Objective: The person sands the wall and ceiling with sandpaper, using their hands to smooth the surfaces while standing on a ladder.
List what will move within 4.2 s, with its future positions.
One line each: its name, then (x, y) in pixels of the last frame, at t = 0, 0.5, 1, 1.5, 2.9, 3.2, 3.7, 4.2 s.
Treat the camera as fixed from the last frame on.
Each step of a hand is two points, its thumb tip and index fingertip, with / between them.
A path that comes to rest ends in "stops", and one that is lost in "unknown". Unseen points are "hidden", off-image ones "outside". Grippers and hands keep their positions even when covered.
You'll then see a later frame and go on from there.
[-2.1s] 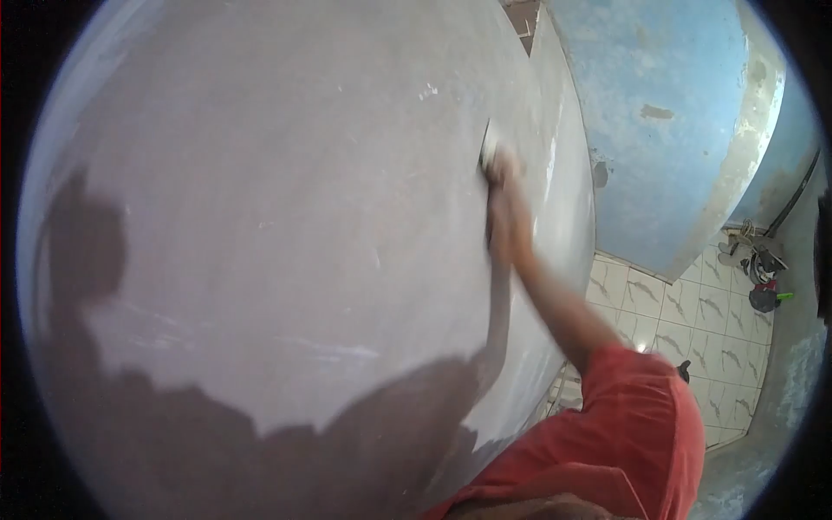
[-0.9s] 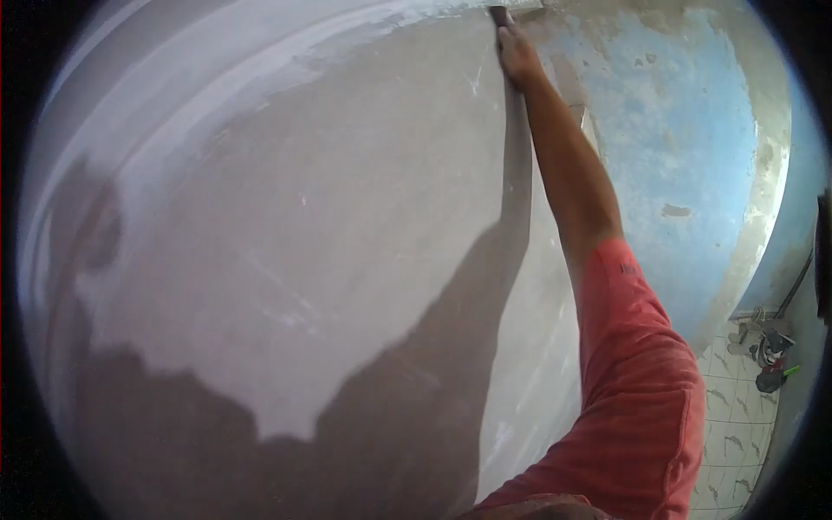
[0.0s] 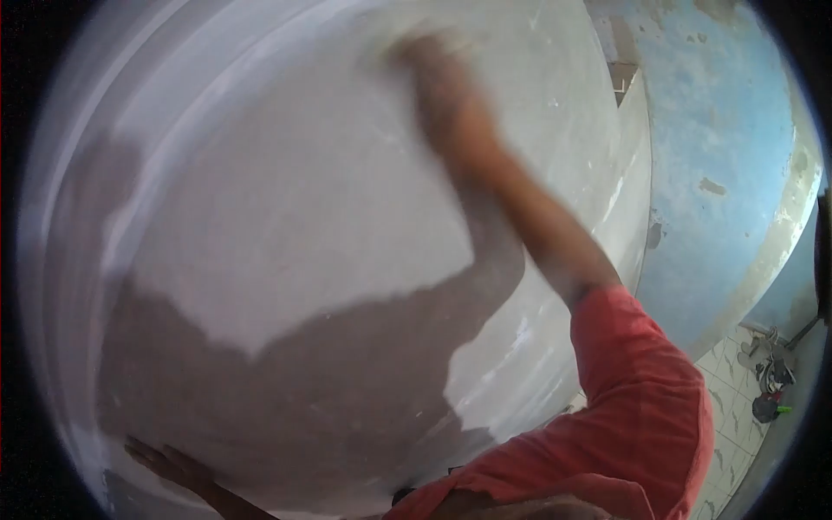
sheet of sandpaper: (410, 47) outside outside (325, 2) outside outside outside outside
left hand: (157, 443)/(128, 437) (157, 476)/(135, 468) (158, 474)/(136, 465) (159, 470)/(140, 465) (159, 466)/(135, 462) (170, 477)/(142, 464) (147, 458)/(123, 461) (139, 457)/(122, 457)
right hand: (423, 90)/(413, 57) (457, 2)/outside outside (344, 24)/outside outside (421, 40)/(403, 1) outside outside

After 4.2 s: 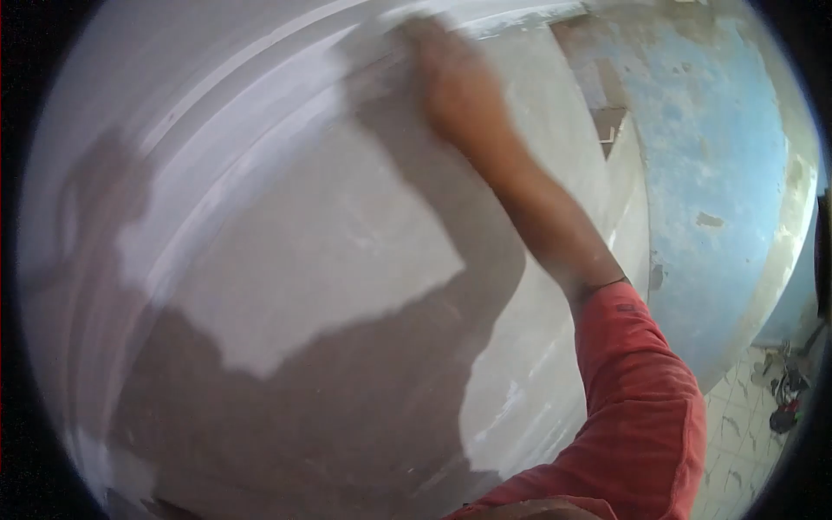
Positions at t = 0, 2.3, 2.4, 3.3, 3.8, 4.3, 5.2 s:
left hand: (153, 498)/(136, 496) outside outside outside outside outside unknown

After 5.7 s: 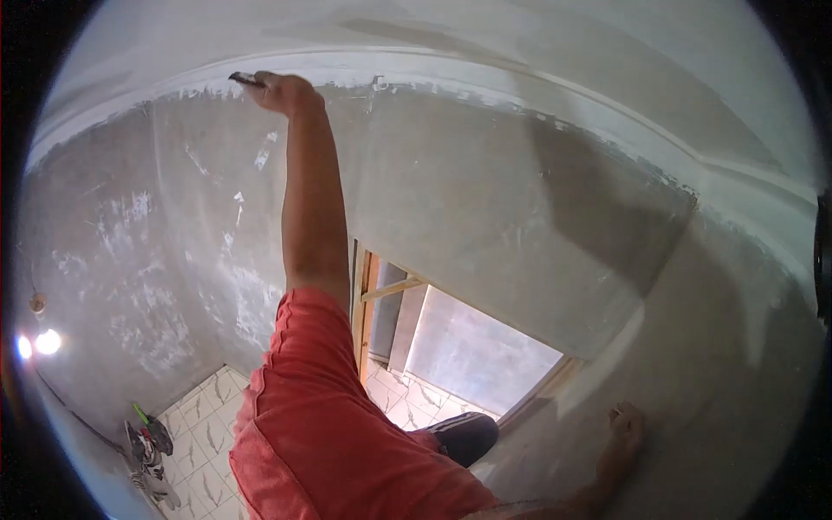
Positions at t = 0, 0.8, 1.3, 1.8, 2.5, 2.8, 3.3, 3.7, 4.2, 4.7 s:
sheet of sandpaper: (247, 81) (512, 62) outside (213, 115) (625, 130) (366, 153) (314, 90) (385, 70) (391, 75) (454, 92)
left hand: (259, 72)/(242, 73) (499, 68)/(456, 47) outside (232, 109)/(207, 85) (592, 164)/(627, 113) (387, 170)/(374, 147) (324, 94)/(312, 86) (398, 77)/(390, 60) (411, 74)/(408, 57) (466, 97)/(460, 78)
right hand: (626, 413)/(621, 408) (622, 414)/(618, 407) (610, 421)/(610, 410) (603, 417)/(606, 408) (600, 422)/(605, 410) (601, 426)/(611, 411) (621, 416)/(628, 406) (625, 393)/(637, 386) (622, 363)/(634, 357) (627, 372)/(642, 365)

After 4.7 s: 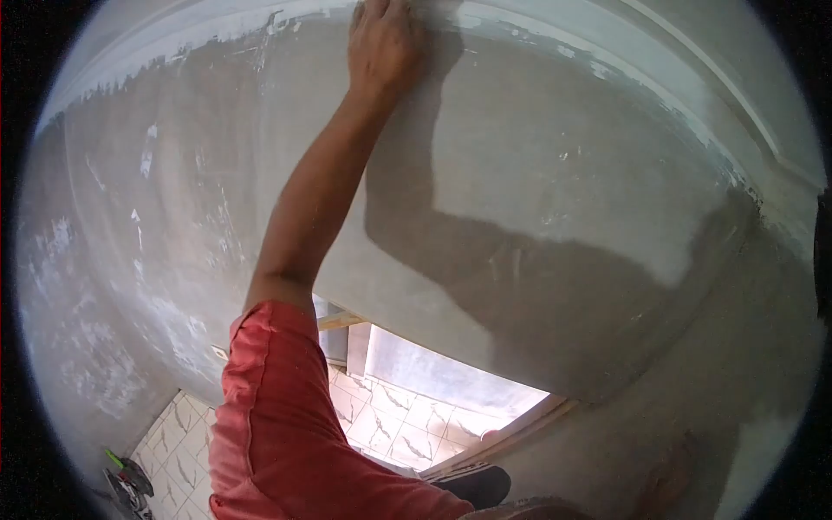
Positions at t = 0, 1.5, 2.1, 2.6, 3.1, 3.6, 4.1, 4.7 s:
sheet of sandpaper: (387, 6) (369, 13) (460, 34) (649, 277) (719, 195) (666, 136) (645, 112) (656, 125)
left hand: (410, 14)/outside (387, 25)/(382, 4) (513, 47)/(496, 15) (631, 285)/(645, 271) (536, 199)/(545, 176) (418, 207)/(402, 167) (418, 206)/(407, 167) (420, 207)/(412, 173)
right hand: (663, 458)/(678, 441) (656, 464)/(690, 443) (659, 463)/(688, 444) (679, 422)/(696, 400) (695, 222)/(710, 194) (670, 157)/(670, 117) (632, 113)/(639, 90) (641, 132)/(638, 102)

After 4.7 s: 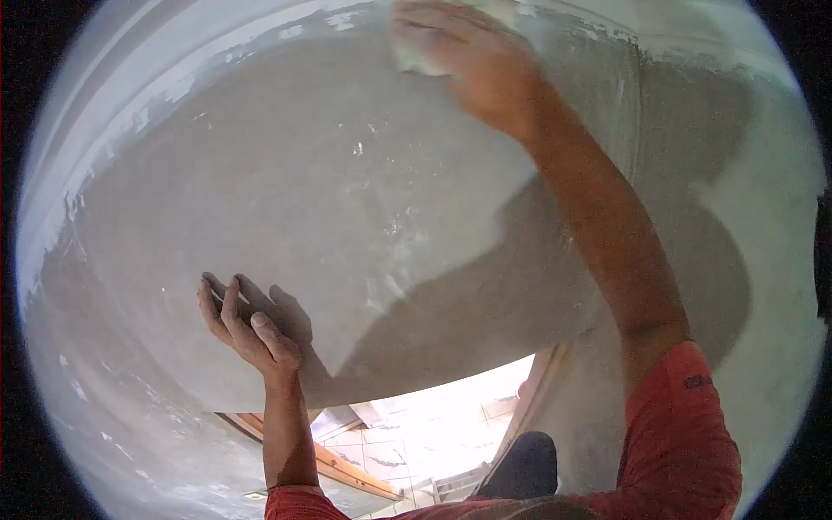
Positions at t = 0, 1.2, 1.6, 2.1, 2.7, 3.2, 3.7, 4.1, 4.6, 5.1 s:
sheet of sandpaper: (439, 34) outside outside (587, 4) outside outside outside outside (217, 35) (603, 9)
right hand: (426, 56)/(398, 25) (530, 16)/outside (503, 16)/outside (570, 23)/outside (334, 12)/outside (563, 2)/outside outside (448, 18)/outside (234, 40)/(206, 28) (576, 33)/outside

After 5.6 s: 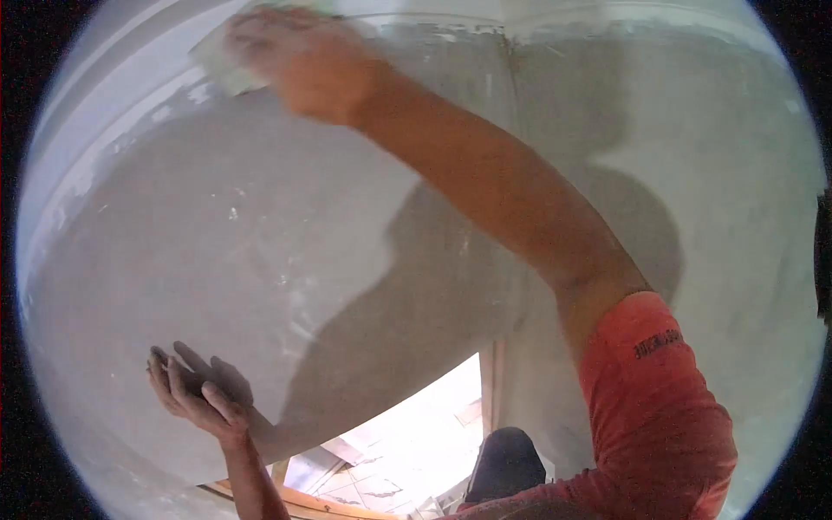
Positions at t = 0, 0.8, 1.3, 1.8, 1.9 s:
sheet of sandpaper: (254, 49) (417, 32) (449, 60) (485, 55) (484, 51)
right hand: (265, 66)/(238, 41) (428, 61)/(441, 23) (453, 83)/(460, 57) (477, 81)/(484, 57) (480, 62)/(493, 38)

